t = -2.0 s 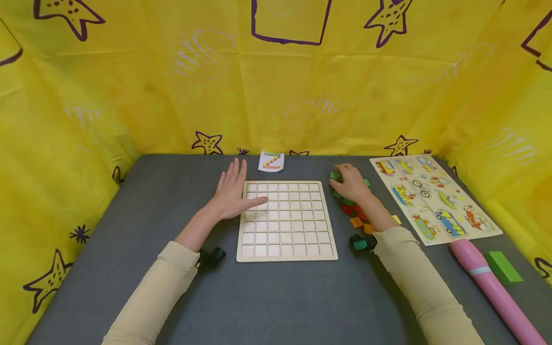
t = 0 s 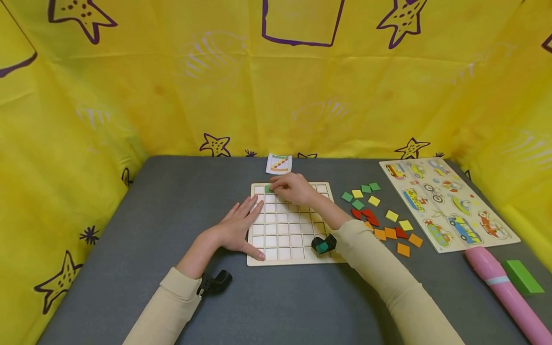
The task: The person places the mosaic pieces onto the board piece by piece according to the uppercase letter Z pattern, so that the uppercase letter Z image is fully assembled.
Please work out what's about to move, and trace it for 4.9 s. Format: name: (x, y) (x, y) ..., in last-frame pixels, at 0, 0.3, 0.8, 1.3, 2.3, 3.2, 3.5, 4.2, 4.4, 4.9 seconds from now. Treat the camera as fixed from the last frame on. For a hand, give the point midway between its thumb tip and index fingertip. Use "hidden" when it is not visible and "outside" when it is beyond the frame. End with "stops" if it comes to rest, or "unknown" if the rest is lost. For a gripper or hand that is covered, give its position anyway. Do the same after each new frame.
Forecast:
green square tile: (347, 196) (347, 197) (347, 197) (330, 187) (281, 188) stops
green square tile: (358, 204) (358, 204) (358, 204) (358, 204) (358, 204) (357, 205) (356, 203) (328, 193) (307, 190) (291, 188)
right hand: (269, 189) (306, 184) (345, 199) (328, 189) (277, 190) (349, 199) (356, 204) (326, 194) (306, 192) (290, 190)

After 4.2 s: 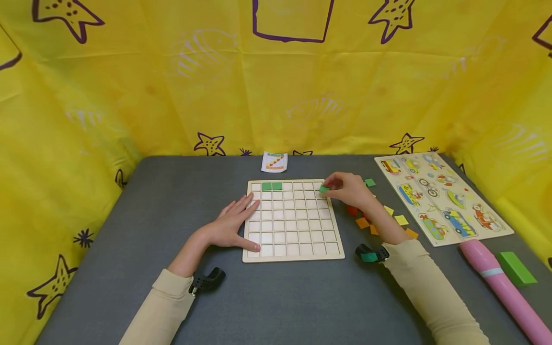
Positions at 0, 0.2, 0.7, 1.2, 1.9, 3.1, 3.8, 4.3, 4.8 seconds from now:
green square tile: (323, 190) (302, 188) (287, 186) stops
green square tile: (361, 184) (361, 184) (361, 184) (361, 184) (361, 185) (300, 184) stops
right hand: (321, 191) (301, 189) (285, 187) (296, 178) (357, 184) (296, 184) (296, 182) (354, 179) (359, 181)

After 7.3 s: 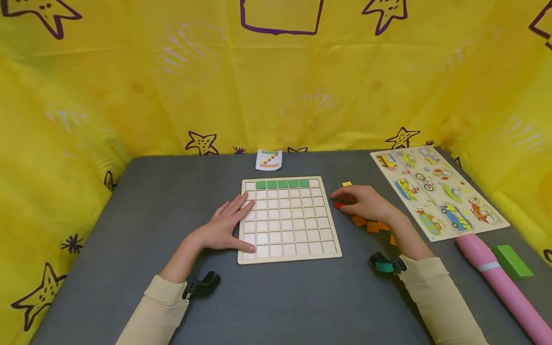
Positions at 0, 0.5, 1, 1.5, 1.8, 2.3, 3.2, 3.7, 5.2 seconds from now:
red quarter-circle tile: (339, 205) (338, 205) (337, 201) (313, 193) (306, 192) stops
yellow square tile: (347, 184) (347, 184) (347, 184) (347, 184) (347, 184) (347, 184) (347, 186) (342, 188) (298, 194)
right hand: (335, 205) (339, 207) (338, 204) (312, 196) (304, 193) (306, 190) (345, 187) (340, 189) (296, 196)

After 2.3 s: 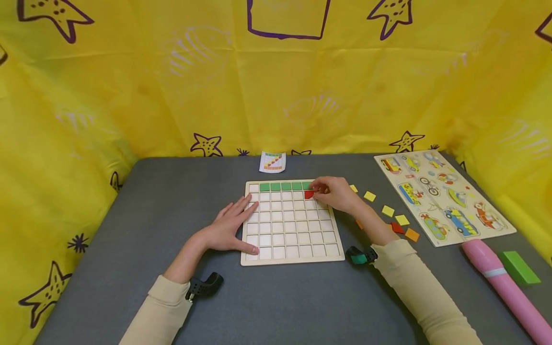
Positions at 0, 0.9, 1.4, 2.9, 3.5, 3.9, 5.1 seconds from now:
yellow square tile: (353, 189) (351, 189) (346, 191) (302, 196) stops
red quarter-circle tile: hidden (364, 209) (364, 209) (364, 209) (364, 209) hidden (353, 204)
right hand: (309, 192) (349, 190) (344, 191) (300, 199) (300, 195) (329, 195) (351, 205)

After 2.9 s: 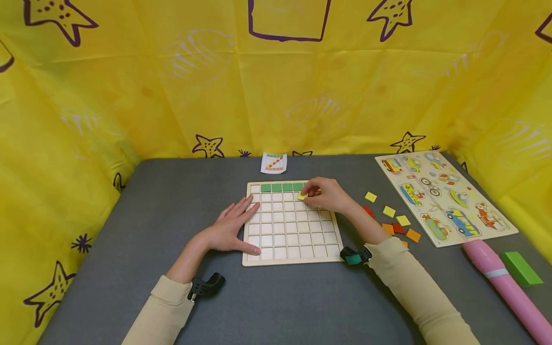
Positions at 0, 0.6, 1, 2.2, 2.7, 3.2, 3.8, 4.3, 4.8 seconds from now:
red quarter-circle tile: (366, 209) (366, 209) hidden (354, 205) (332, 202) (307, 203) (299, 204) stops
right hand: (301, 199) (301, 195) (330, 196) (352, 205) (331, 204) (304, 206) (299, 203) (307, 203) (357, 197)

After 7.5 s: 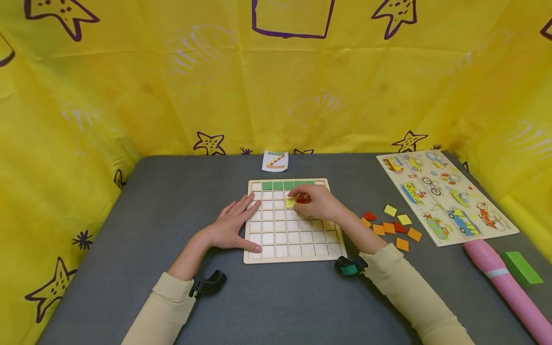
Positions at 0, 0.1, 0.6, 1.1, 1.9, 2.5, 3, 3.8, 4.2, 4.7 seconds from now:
red quarter-circle tile: (369, 217) (369, 217) (368, 213) (366, 209) (350, 208) (319, 206) (294, 213) stops
right hand: (289, 203) (295, 202) (342, 207) (361, 213) (349, 209) (317, 209) (289, 215) (295, 211) (330, 212) (378, 208)

